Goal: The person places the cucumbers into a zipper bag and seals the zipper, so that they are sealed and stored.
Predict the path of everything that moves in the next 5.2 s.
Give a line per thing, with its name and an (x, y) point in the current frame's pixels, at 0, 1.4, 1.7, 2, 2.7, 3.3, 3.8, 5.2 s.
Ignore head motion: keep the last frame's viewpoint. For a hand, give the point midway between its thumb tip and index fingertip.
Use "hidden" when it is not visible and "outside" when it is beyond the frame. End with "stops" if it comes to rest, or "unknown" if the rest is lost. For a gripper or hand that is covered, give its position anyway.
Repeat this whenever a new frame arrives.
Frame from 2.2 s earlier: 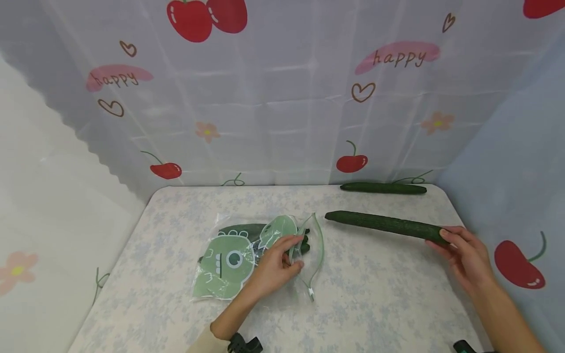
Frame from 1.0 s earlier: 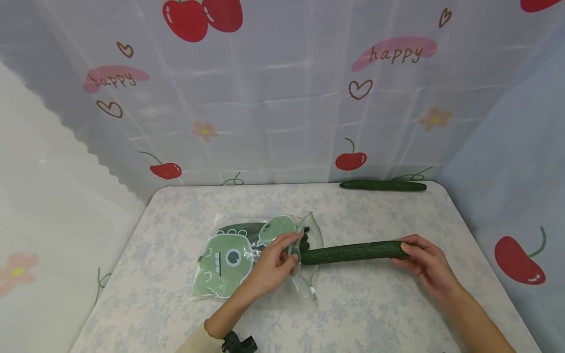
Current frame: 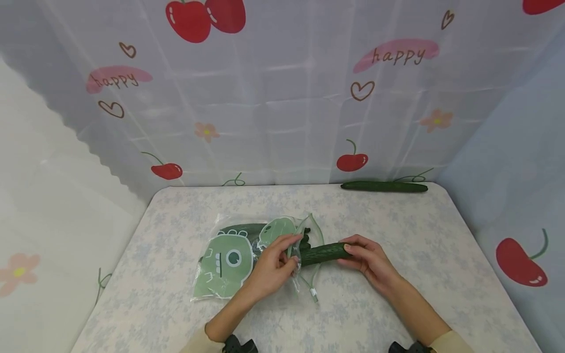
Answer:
green cucumber: (384, 186) (384, 186) (384, 186) (384, 186) (384, 186) (384, 186) (384, 186) (383, 198)
right hand: (345, 246) (321, 257) (321, 257) (318, 258) (350, 246) (410, 204) (427, 189) (416, 215)

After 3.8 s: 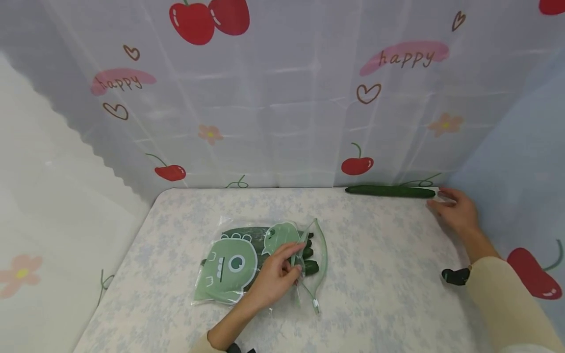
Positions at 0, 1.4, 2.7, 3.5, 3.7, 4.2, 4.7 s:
green cucumber: (390, 191) (388, 204) (379, 245) (339, 249) (322, 247) (312, 245) (308, 245)
right hand: (434, 194) (423, 222) (437, 258) (397, 252) (378, 250) (345, 242) (321, 244)

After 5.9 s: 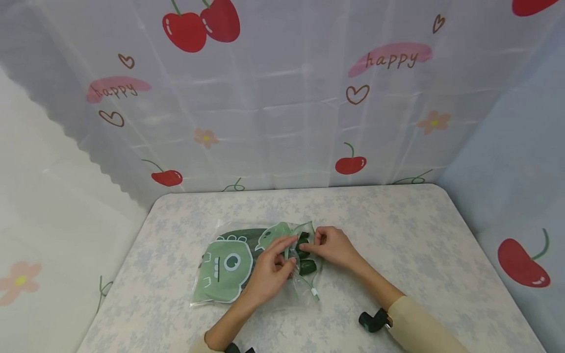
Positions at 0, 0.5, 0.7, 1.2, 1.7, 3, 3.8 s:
left hand: (299, 248) (317, 251) (324, 255) (324, 262) (308, 300) (320, 316) (317, 321)
right hand: (312, 247) (343, 248) (347, 259) (334, 303) (323, 314) (326, 297) (323, 253)

